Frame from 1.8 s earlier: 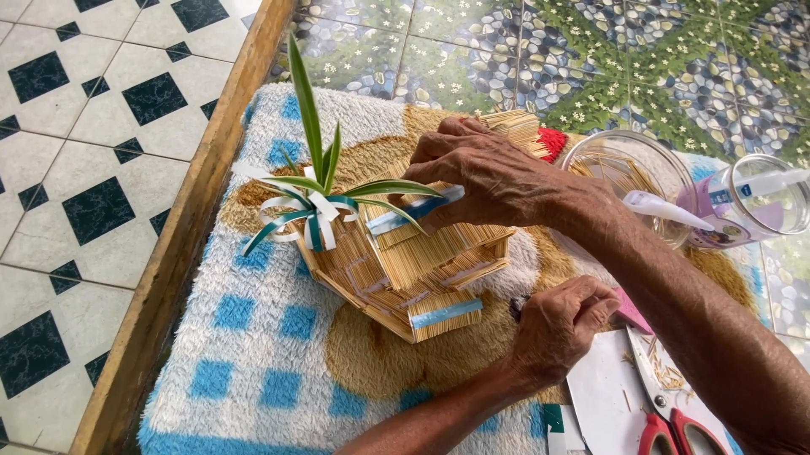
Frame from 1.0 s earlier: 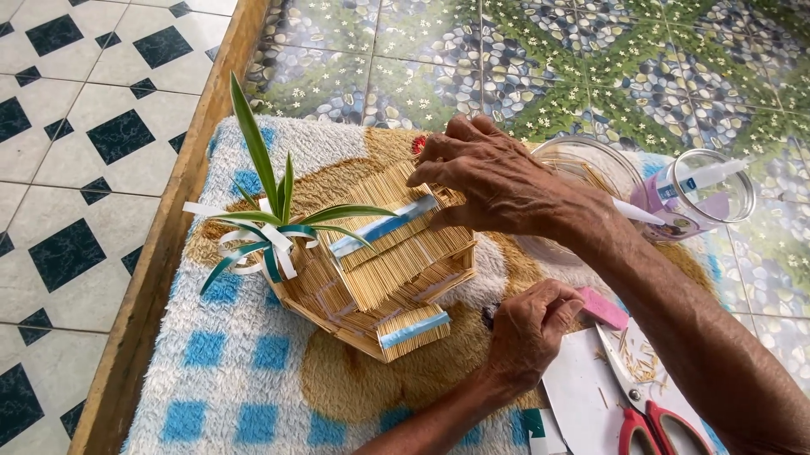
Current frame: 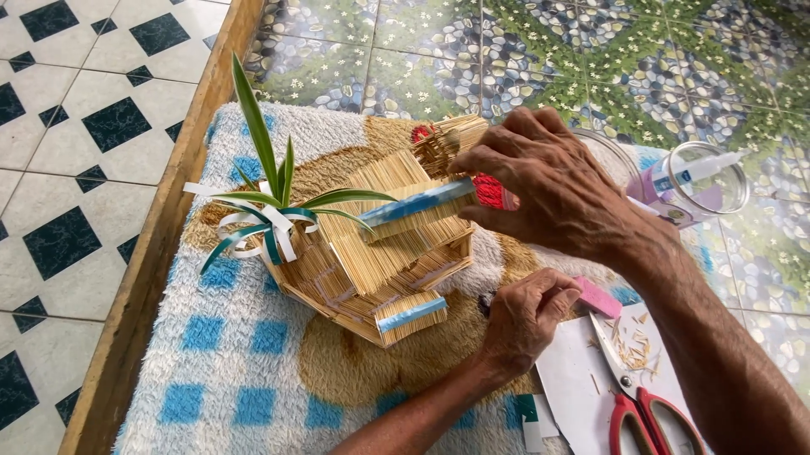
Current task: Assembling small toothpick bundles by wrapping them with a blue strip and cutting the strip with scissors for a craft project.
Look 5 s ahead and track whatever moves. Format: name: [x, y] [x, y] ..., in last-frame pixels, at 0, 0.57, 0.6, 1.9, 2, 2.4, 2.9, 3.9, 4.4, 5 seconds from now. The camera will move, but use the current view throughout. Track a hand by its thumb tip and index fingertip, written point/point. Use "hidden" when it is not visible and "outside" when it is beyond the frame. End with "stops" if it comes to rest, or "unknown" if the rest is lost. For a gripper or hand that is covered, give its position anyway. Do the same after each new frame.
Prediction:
long toothpick panel with blue strip: [416, 207] [540, 243] [552, 249] [571, 278] [574, 279] [565, 271] [555, 266] [563, 266] [555, 270] [596, 312]
left hand: [576, 290]/[575, 291] [577, 302]/[593, 285] [573, 297]/[595, 290] [559, 264]/[553, 260] [564, 267]/[558, 261] [557, 267]/[544, 249] [529, 260]/[540, 247] [552, 254]/[548, 248] [552, 259]/[545, 256] [600, 301]/[592, 295]
right hand: [457, 215]/[455, 177] [579, 269]/[596, 226] [588, 275]/[609, 232] [635, 287]/[617, 280] [651, 282]/[624, 278] [630, 288]/[618, 279] [614, 292]/[615, 265] [615, 286]/[611, 268] [609, 287]/[605, 259] [609, 288]/[595, 273]

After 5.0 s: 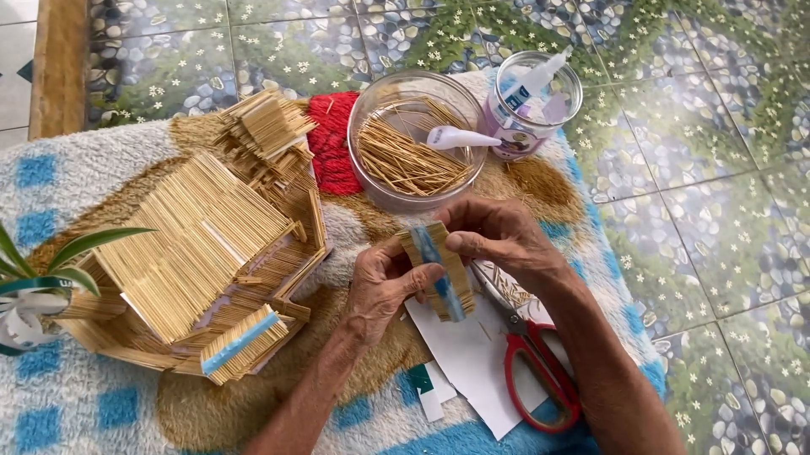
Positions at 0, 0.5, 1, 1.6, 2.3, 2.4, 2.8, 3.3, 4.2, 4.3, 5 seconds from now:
long toothpick panel with blue strip: [439, 270] [436, 278] [437, 283] [435, 287] [431, 274] [431, 284] [441, 285] [448, 280] [423, 266] [421, 268] [407, 262]
left hand: [440, 258]/[437, 251] [429, 249]/[426, 248] [422, 243]/[422, 245] [415, 242]/[432, 255] [428, 261]/[431, 225] [434, 263]/[444, 231] [432, 256]/[468, 265] [438, 270]/[468, 262] [396, 250]/[447, 231] [396, 257]/[445, 233] [377, 256]/[422, 220]
right hand: [440, 243]/[432, 228] [433, 241]/[431, 234] [432, 243]/[432, 241] [429, 254]/[428, 243] [457, 233]/[445, 212] [453, 255]/[443, 244] [448, 254]/[445, 241] [452, 253]/[445, 238] [541, 212]/[522, 205] [596, 217]/[586, 220] [560, 413]/[565, 394]

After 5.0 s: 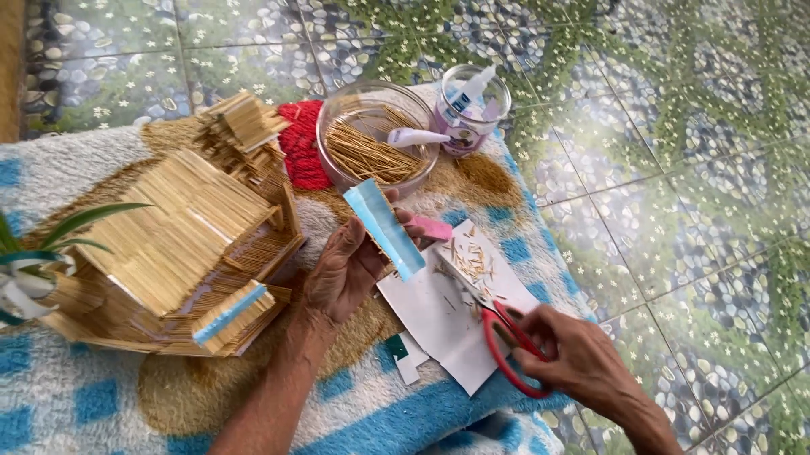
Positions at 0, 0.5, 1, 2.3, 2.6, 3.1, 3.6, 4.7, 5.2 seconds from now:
long toothpick panel with blue strip: [385, 229] [380, 233] [368, 232] [367, 241] [363, 244] [356, 247] [356, 249] [361, 242] [376, 244]
red-handled scissors: [482, 297] [430, 281] [414, 277] [399, 290] [394, 293] [390, 296] [390, 297] [396, 292] [405, 281]
left hand: [361, 221]/[394, 196] [352, 224]/[391, 198] [323, 205]/[381, 187] [329, 212]/[376, 213] [327, 214]/[372, 213] [362, 218]/[362, 235] [371, 223]/[369, 218] [319, 215]/[367, 198] [335, 215]/[384, 203]
right hand: [520, 359]/[523, 343] [462, 327]/[450, 331] [439, 332]/[434, 322] [421, 341]/[420, 319] [417, 343]/[417, 321] [414, 346]/[411, 325] [409, 346]/[410, 325] [416, 342]/[414, 321] [432, 328]/[426, 310]

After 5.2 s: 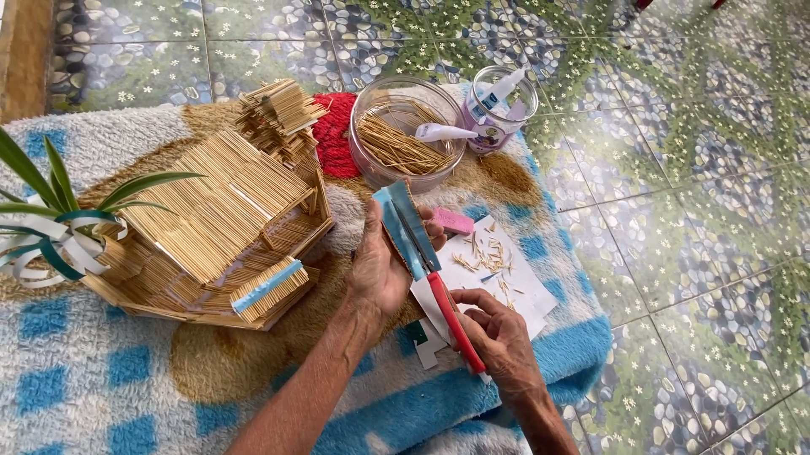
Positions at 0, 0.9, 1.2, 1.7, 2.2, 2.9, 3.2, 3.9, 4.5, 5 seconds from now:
long toothpick panel with blue strip: [406, 230] [404, 235] [402, 235] [398, 239] [396, 242] [390, 238] [390, 236] [404, 225] [388, 230] [386, 232]
red-handled scissors: [429, 269] [424, 269] [423, 268] [418, 267] [412, 268] [408, 272] [412, 275] [429, 266] [411, 273] [409, 269]
left hand: [371, 199]/[414, 192] [363, 201]/[407, 185] [360, 200]/[403, 182] [354, 204]/[400, 185] [355, 204]/[397, 193] [346, 199]/[387, 188] [345, 195]/[389, 183] [351, 196]/[411, 172] [350, 196]/[397, 195] [377, 196]/[393, 193]
right hand: [457, 314]/[449, 298] [452, 309]/[442, 298] [451, 309]/[442, 295] [445, 305]/[434, 297] [437, 308]/[429, 301] [435, 314]/[426, 306] [436, 317]/[432, 307] [453, 306]/[442, 299] [431, 316]/[429, 306] [426, 316]/[427, 296]

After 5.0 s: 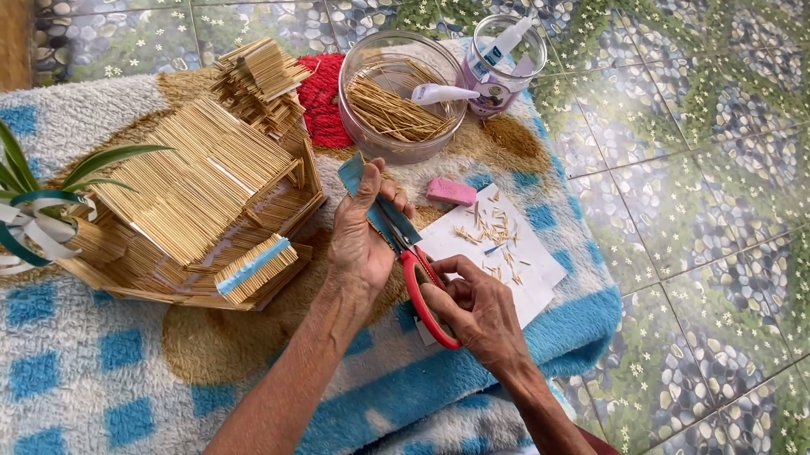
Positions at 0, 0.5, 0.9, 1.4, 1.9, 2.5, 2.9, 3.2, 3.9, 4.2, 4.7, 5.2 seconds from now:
long toothpick panel with blue strip: [378, 206] [379, 206] [376, 203] [372, 204] [369, 201] [377, 195] [383, 196] [419, 212] [481, 278] [472, 275] [465, 272] [462, 268]
red-handled scissors: [404, 245] [404, 246] [405, 249] [404, 249] [407, 250] [403, 240] [411, 243] [546, 235] [530, 285] [519, 272] [517, 268] [514, 262]
left hand: [366, 167]/[385, 163] [359, 167]/[384, 161] [348, 162]/[379, 155] [343, 161]/[379, 155] [339, 161]/[378, 153] [315, 171]/[384, 157] [327, 170]/[394, 156] [394, 167]/[450, 186] [504, 287]/[481, 305] [483, 315]/[478, 291] [479, 300]/[491, 284] [477, 291]/[481, 279]
right hand: [422, 294]/[424, 273] [420, 294]/[426, 273] [425, 297]/[430, 276] [423, 300]/[429, 278] [426, 301]/[433, 277] [423, 290]/[425, 269] [435, 287]/[428, 277] [569, 297]/[570, 253] [593, 294]/[563, 265] [575, 291]/[559, 270] [569, 285]/[557, 272] [566, 277]/[548, 265]

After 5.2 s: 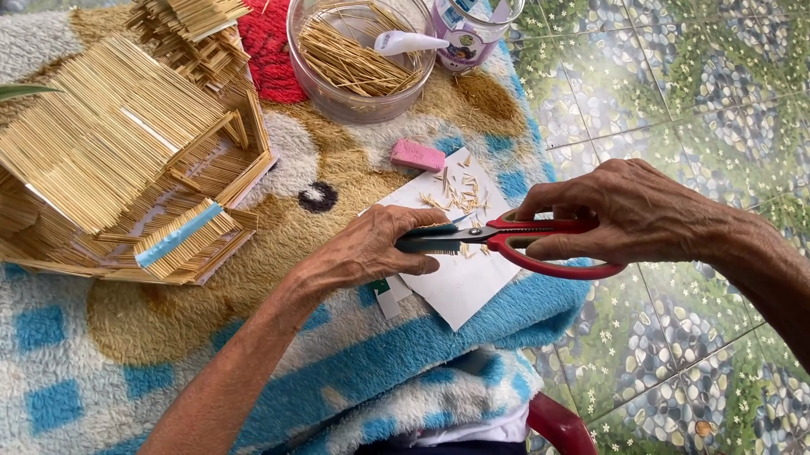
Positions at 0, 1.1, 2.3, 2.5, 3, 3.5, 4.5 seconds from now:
long toothpick panel with blue strip: [420, 239] [415, 236] [417, 234] [415, 235] [420, 244] [419, 242] [397, 201]
red-handled scissors: [476, 233] [486, 231] [520, 230] [475, 234] [448, 243] [499, 247] [499, 180]
left hand: [435, 264]/[440, 251] [430, 260]/[451, 233] [429, 264]/[447, 235] [430, 264]/[451, 230] [431, 267]/[451, 250] [429, 268]/[447, 251] [409, 180]/[425, 186]
right hand: [530, 248]/[513, 236] [547, 249]/[529, 236] [588, 257]/[558, 224] [536, 258]/[517, 226] [493, 263]/[494, 238] [553, 278]/[549, 253] [516, 218]/[530, 200]

